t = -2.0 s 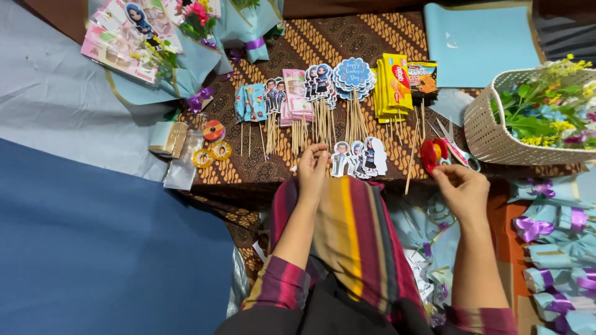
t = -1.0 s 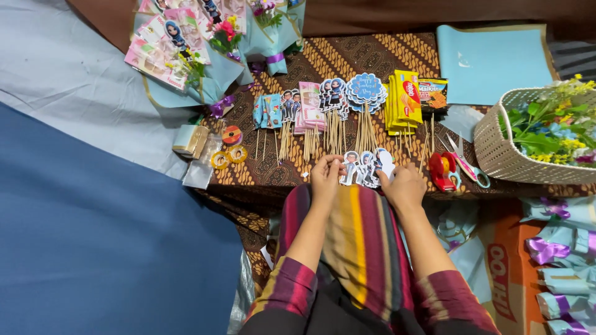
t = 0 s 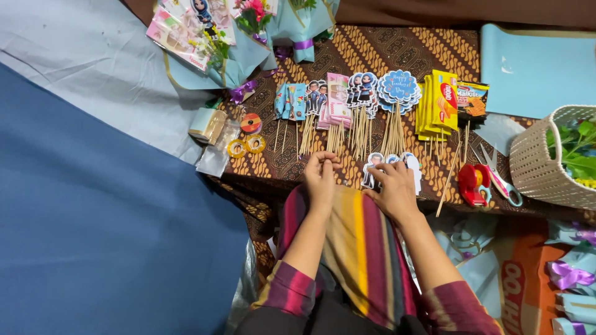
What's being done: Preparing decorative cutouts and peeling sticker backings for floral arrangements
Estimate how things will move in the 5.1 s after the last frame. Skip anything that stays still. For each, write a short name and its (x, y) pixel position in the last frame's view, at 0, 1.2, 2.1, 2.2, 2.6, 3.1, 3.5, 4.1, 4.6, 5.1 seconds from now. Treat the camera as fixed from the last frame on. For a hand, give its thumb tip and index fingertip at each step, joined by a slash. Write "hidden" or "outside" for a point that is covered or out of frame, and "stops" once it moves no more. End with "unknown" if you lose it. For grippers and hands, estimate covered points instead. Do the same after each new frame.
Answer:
boy character paper cutout: (372, 170) hidden (367, 166) (367, 166) (372, 168) (380, 176) (395, 208) (390, 227) stops
boy character paper cutout: hidden hidden hidden hidden (365, 160) (375, 167) (380, 208) (344, 216) stops
hijab girl paper cutout: (413, 171) (386, 157) (423, 170) (427, 171) (410, 171) stops
left hand: (328, 161)/(334, 157) (364, 177)/(371, 170) (364, 163)/(370, 162) (363, 163)/(370, 162) (372, 167)/(375, 164) (375, 166)/(377, 174) (376, 206)/(373, 202) (343, 215)/(339, 211) (343, 212)/(334, 193) (340, 210)/(333, 195)
right hand: (367, 192)/(369, 171) (398, 172)/(393, 152) (421, 178)/(424, 180) (434, 178)/(435, 181) (412, 179)/(421, 177) (387, 168)/(387, 172) (399, 197)/(403, 189) (389, 217)/(400, 199) (444, 206)/(445, 207) (441, 206)/(444, 206)

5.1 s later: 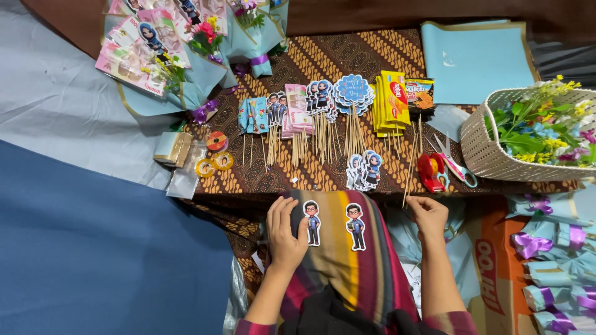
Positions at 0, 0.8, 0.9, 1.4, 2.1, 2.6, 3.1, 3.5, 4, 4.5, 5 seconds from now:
boy character paper cutout: (355, 226) (355, 226) (355, 226) (355, 226) (355, 226) (355, 226) (355, 226) (355, 226) (349, 232) (344, 231) (341, 232)
wooden skewer: (409, 177) (380, 224) (392, 206) (440, 156) (436, 161) (436, 161) (395, 184) (359, 206) (306, 237) (314, 250) (324, 266)
left hand: (306, 216)/(297, 202) (385, 210)/(398, 212) (401, 203)/(416, 203) (434, 173)/(457, 155) (436, 177)/(448, 159) (436, 178)/(448, 160) (461, 140)/(457, 121) (300, 202)/(299, 200) (310, 236)/(314, 232) (339, 241)/(344, 232) (335, 239)/(337, 247)
right hand: (407, 198)/(410, 198) (426, 216)/(425, 213) (451, 195)/(456, 186) (439, 185)/(441, 181) (444, 198)/(445, 197) (436, 202)/(438, 200) (451, 214)/(458, 208) (373, 219)/(383, 202) (356, 219)/(364, 195) (354, 217)/(363, 193) (353, 219)/(368, 197)

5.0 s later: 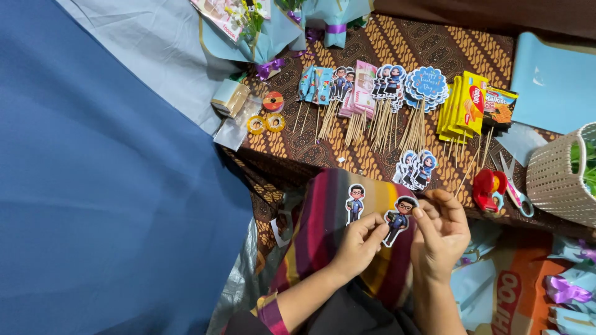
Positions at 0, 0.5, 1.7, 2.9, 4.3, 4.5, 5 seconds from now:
boy character paper cutout: (398, 221) (391, 231) (404, 222) (409, 221) (420, 223) (420, 218) (416, 219)
wooden skewer: (371, 249) (384, 271) (391, 263) (360, 228) (365, 220) (367, 218) (368, 216)
left hand: (387, 226)/(388, 234) (388, 243)/(383, 255) (402, 246)/(405, 219) (402, 232)/(411, 228) (397, 229)/(402, 234) (406, 227)/(423, 221) (414, 223)/(410, 225)
right hand: (416, 211)/(438, 195) (409, 223)/(418, 189) (420, 213)/(447, 190) (422, 215)/(453, 192) (437, 210)/(465, 193) (434, 211)/(461, 194) (428, 215)/(454, 198)

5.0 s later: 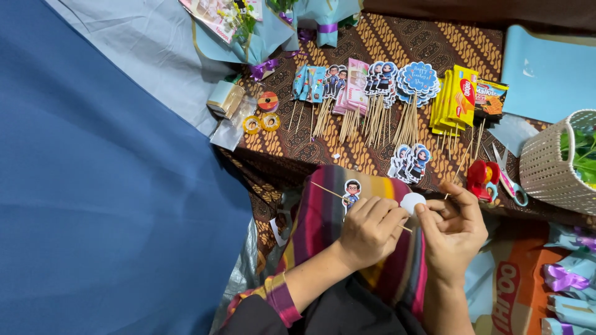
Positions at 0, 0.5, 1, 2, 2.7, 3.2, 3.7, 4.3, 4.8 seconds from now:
boy character paper cutout: (410, 209) (412, 213) (414, 215) (443, 219) (548, 241) (563, 251) (554, 245) (561, 249) (549, 242)
wooden skewer: (361, 207) (369, 201) (374, 200) (400, 219) (446, 224) (453, 225) (462, 227) (463, 227) (491, 225)
left hand: (406, 212)/(403, 214) (407, 213)/(401, 218) (406, 215)/(401, 221) (432, 232)/(440, 231) (493, 261)/(485, 258) (494, 259)/(484, 256) (474, 251)/(501, 258) (489, 251)/(500, 252) (515, 218)/(523, 214)
right hand: (420, 204)/(446, 186) (423, 202)/(447, 187) (425, 202)/(447, 190) (455, 208)/(484, 197) (582, 229)/outside outside (590, 238)/outside outside (583, 233)/outside

